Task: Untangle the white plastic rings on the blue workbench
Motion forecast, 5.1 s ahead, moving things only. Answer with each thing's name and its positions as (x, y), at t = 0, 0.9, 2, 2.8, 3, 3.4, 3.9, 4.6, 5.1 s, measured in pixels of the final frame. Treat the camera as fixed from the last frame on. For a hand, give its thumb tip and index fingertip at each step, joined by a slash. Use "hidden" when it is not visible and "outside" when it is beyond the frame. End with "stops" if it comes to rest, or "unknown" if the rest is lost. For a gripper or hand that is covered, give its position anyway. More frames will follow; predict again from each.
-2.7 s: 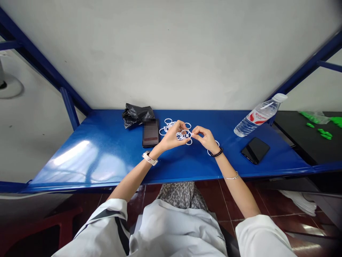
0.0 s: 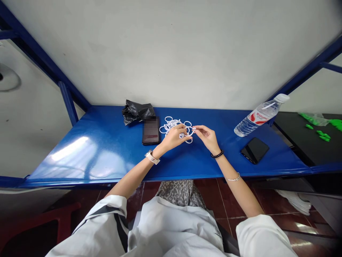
white plastic ring: (189, 131) (189, 137) (205, 135) hidden hidden hidden hidden hidden hidden
left hand: (193, 137)/(187, 138) (197, 142)/(187, 132) (181, 130)/(183, 126) (191, 139)/(191, 129) (192, 139)/(191, 131) (192, 138)/(191, 128) (192, 139)/(192, 128) (194, 140)/(194, 133) (196, 141)/(192, 133)
right hand: (195, 131)/(193, 128) (195, 133)/(195, 136) (204, 137)/(204, 131) (193, 134)/(192, 130) (193, 134)/(192, 129) (193, 133)/(192, 131) stops

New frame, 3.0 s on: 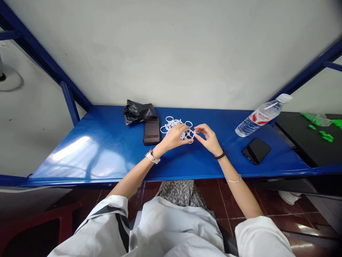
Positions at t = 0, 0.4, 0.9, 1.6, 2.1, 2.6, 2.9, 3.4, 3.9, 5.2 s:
left hand: (193, 139)/(192, 131) (193, 138)/(192, 128) (193, 139)/(193, 128) (195, 140)/(195, 133) (197, 141)/(193, 133) (196, 140)/(193, 134) (194, 140)/(193, 134) (192, 137)/(192, 130) (192, 134)/(194, 123) (193, 138)/(192, 125)

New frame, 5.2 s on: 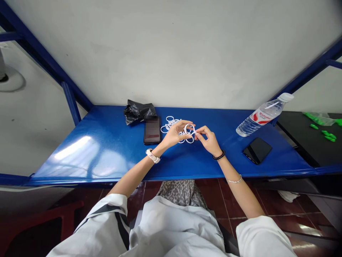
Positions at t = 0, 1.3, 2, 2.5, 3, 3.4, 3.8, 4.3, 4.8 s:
white plastic ring: (189, 129) (189, 133) (190, 129) (189, 132) (191, 131) (193, 134) (194, 135) (191, 133) (191, 132)
left hand: (194, 137)/(193, 125) (194, 141)/(189, 130) (195, 137)/(194, 125) (193, 135)/(194, 127) (189, 128)/(190, 128) (192, 132)/(192, 130) (195, 136)/(193, 134) (193, 132)/(187, 132) (193, 134)/(187, 133)

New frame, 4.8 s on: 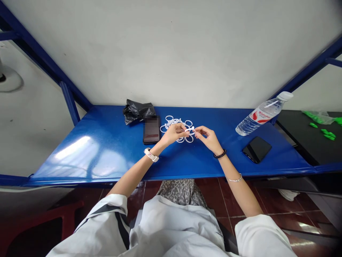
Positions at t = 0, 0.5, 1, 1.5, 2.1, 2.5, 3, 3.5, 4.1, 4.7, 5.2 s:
white plastic ring: hidden hidden hidden hidden hidden hidden (188, 132) (184, 131) (191, 137) (204, 128) (202, 127)
left hand: (192, 133)/(186, 132) (193, 131)/(190, 133) (191, 132)/(188, 132) (184, 131)/(184, 130) (179, 126)/(180, 126) (186, 138)/(186, 135) (188, 134)/(190, 128) (190, 130)/(182, 137) (191, 137)/(185, 147) (176, 146)/(169, 146) (183, 149)/(181, 152)
right hand: (194, 132)/(193, 132) (195, 131)/(194, 130) (194, 132)/(193, 130) (192, 135)/(190, 133) (193, 136)/(190, 134) (193, 136)/(191, 135) (191, 131)/(192, 133) (185, 131)/(186, 133) (193, 136)/(199, 140) (204, 126)/(205, 131) (186, 136)/(186, 140)

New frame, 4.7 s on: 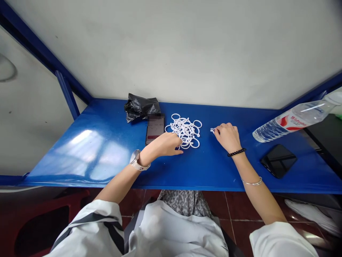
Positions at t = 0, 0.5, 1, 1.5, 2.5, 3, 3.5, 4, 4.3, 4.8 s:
white plastic ring: hidden (192, 152) (198, 145) (198, 146) (217, 133) (218, 135) (219, 137) (219, 137) (219, 137) hidden
white plastic ring: hidden hidden hidden hidden (195, 142) (195, 143) (199, 140) (201, 150) (202, 147) (210, 131)
left hand: (182, 151)/(175, 150) (191, 157)/(188, 160) (205, 148)/(196, 154) (204, 150)/(196, 155) (195, 150)/(197, 145) (199, 144)/(196, 145) (202, 143)/(197, 151) (205, 152)/(194, 162) (202, 145)/(190, 154) (197, 143)/(200, 140)
right hand: (216, 128)/(216, 134) (196, 142)/(195, 146) (201, 142)/(207, 151) (202, 143)/(209, 151) (218, 129)/(219, 134) (206, 132)/(203, 135) (198, 141)/(198, 142) (197, 145)/(206, 151) (201, 139)/(207, 150) (209, 127)/(212, 136)

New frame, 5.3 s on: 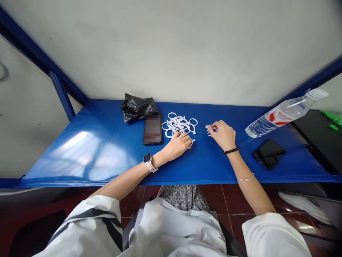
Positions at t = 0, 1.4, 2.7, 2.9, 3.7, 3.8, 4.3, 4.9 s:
white plastic ring: (190, 141) (207, 129) hidden hidden hidden hidden hidden hidden
white plastic ring: hidden hidden (194, 143) (194, 145) (213, 130) stops
white plastic ring: hidden hidden hidden hidden (184, 144) (184, 143) (191, 135) (195, 147)
left hand: (192, 145)/(188, 146) (191, 136)/(188, 139) (195, 143)/(189, 147) (195, 143)/(187, 148) (189, 149)/(183, 146) (187, 149)/(183, 147) (192, 138)/(189, 140) (199, 149)/(188, 153)
right hand: (209, 126)/(211, 130) (207, 124)/(211, 135) (195, 142)/(195, 148) (198, 143)/(198, 148) (214, 128)/(214, 132) (213, 128)/(214, 131) (198, 135)/(195, 134) (195, 148)/(195, 152)

